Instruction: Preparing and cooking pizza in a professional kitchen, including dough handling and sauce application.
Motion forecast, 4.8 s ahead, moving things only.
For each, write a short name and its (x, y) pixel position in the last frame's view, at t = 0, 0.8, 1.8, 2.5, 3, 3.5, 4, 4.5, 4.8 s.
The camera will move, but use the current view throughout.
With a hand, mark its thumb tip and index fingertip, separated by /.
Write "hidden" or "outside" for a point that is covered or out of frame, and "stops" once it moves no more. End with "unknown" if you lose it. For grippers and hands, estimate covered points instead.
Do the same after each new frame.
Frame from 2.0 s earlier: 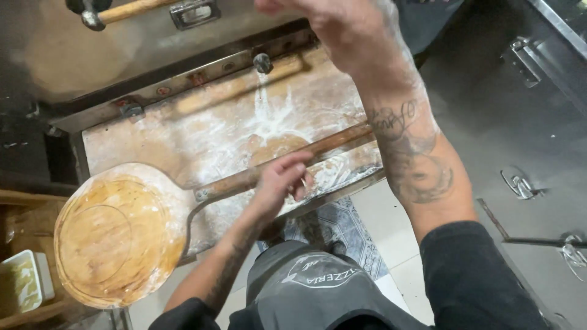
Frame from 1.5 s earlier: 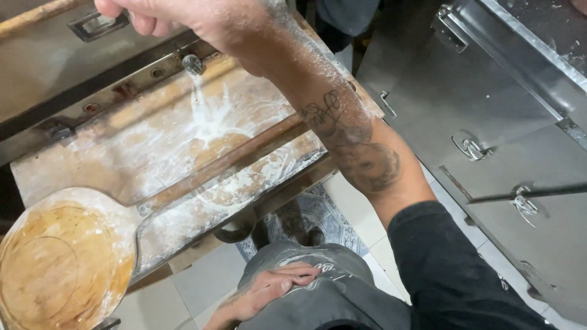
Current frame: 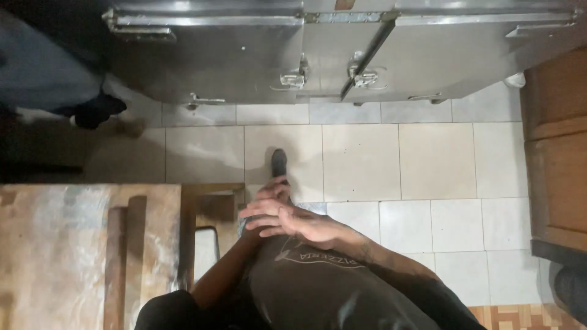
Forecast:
left hand: (290, 176)/(287, 172) outside outside (65, 188)/(79, 184) (266, 205)/(268, 203) outside outside outside outside
right hand: (291, 196)/(250, 203) outside (245, 133)/(235, 136) (276, 132)/(276, 135) (375, 131)/(371, 135) outside outside outside outside

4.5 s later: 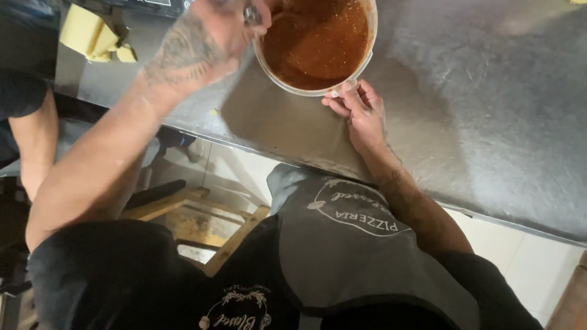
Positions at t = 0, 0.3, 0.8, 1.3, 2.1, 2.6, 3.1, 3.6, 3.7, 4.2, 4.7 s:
plastic tub of tomato sauce: (315, 41) (320, 49) (324, 50) (321, 53) outside outside outside outside stops
metal ladle: (264, 16) (291, 49) (313, 32) (261, 40) (274, 11) outside outside outside stops
dough ball: outside outside outside outside outside outside outside outside outside outside (347, 265)
left hand: (253, 54)/(267, 33) (274, 11)/(276, 12) (302, 77)/(301, 67) (260, 41)/(258, 36) (281, 18)/(276, 23) outside/(291, 1) (393, 237)/(402, 217) (364, 232)/(365, 221) (365, 240)/(367, 227) (325, 244)/(327, 232) (341, 269)/(337, 225)
right hand: (348, 83)/(339, 89) (356, 93)/(345, 99) (357, 92)/(345, 96) (356, 93)/(347, 101) (372, 35)/(361, 41) (363, 137)/(366, 150) (490, 152)/(477, 149) outside outside outside (387, 243)/(373, 207)

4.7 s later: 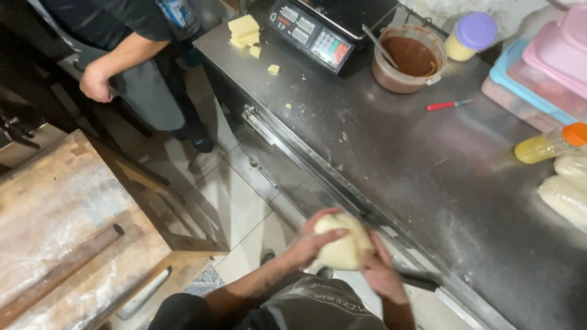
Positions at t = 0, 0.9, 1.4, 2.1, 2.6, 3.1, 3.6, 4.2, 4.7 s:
dough ball: (342, 241) (271, 255) (278, 257) (308, 220) (377, 243) (411, 263) (355, 284) (449, 255) (542, 227)
dough ball: (566, 199) (566, 199) (566, 199) (566, 199) (566, 199) (561, 189) (553, 230) (356, 279) (341, 275)
left hand: (340, 234)/(342, 213) (268, 244)/(277, 234) (272, 243)/(281, 236) (283, 215)/(317, 210) (323, 238)/(338, 236) (351, 266)/(358, 253) (335, 290)/(339, 262) (309, 304)/(312, 292) (326, 257)/(332, 246)
right hand: (374, 247)/(369, 223) (298, 248)/(300, 239) (306, 250)/(306, 241) (404, 255)/(381, 244) (575, 244)/(549, 234) (579, 195)/(571, 190) (583, 241)/(549, 223) (386, 262)/(353, 256) (378, 273)/(349, 253)

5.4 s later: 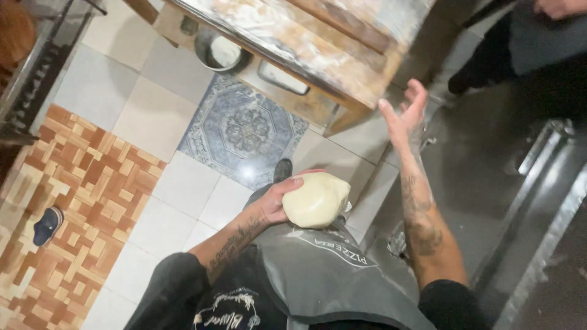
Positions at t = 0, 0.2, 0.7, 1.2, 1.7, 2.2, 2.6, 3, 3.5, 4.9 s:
wooden pizza peel: (339, 23) outside outside outside outside stops
dough ball: (316, 200) (289, 149) (354, 36) stops
metal pot of flour: (222, 50) (222, 50) (222, 50) hidden hidden hidden (189, 114) (188, 66) outside (185, 62)
left hand: (301, 179)/(327, 174) (269, 129)/(285, 121) (329, 12)/(329, 2) outside (174, 32)/(180, 50) (223, 76)/(222, 74) (155, 107)/(155, 106) (92, 46)/(114, 14) outside (160, 53)/(154, 60)
right hand: (384, 103)/(406, 84) (343, 41)/(361, 5) outside outside (208, 70)/(211, 69) (174, 160)/(180, 161) (190, 141)/(214, 141) (186, 100)/(202, 93) (208, 150)/(219, 149) (223, 196)/(227, 198)

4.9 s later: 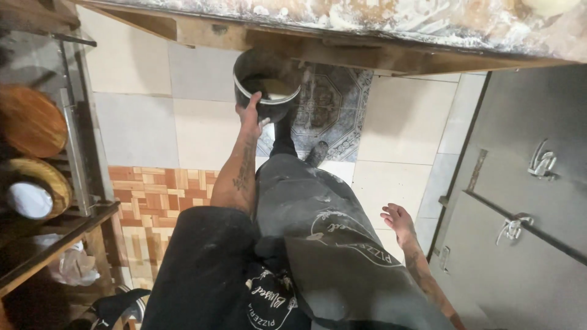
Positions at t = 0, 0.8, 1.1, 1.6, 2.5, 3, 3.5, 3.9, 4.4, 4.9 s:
left hand: (258, 95)/(241, 100) outside outside outside outside outside outside outside outside outside
right hand: (390, 208)/(387, 206) outside outside outside outside outside (562, 21)/(558, 7) outside outside outside

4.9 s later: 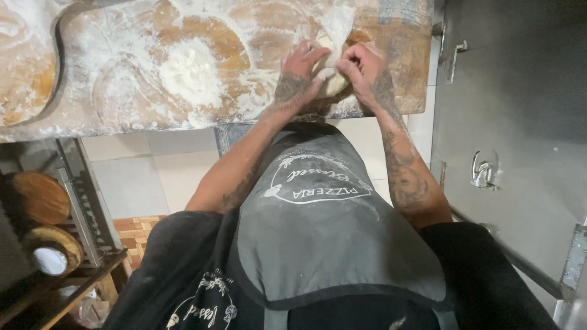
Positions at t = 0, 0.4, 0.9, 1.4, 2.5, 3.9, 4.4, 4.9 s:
dough ball: (332, 66) (333, 73) (322, 69) (316, 66) (317, 78) (305, 57) (251, 178) (177, 169)
clear plastic wrap: (338, 32) (341, 52) (348, 81) (337, 66) (314, 109) (262, 120) (199, 195) hidden
left hand: (325, 61)/(325, 46) (328, 90)/(333, 67) (319, 86)/(316, 78) (315, 93)/(318, 86) (302, 117)/(297, 100) (344, 103)/(320, 53) (229, 143)/(225, 118) (154, 150)/(186, 141)
right hand: (341, 64)/(347, 65) (351, 73)/(355, 75) (341, 95)/(345, 79) (328, 98)/(340, 81) (319, 130)/(332, 111) (245, 219)/(250, 206) (196, 170)/(176, 156) (169, 191)/(159, 187)

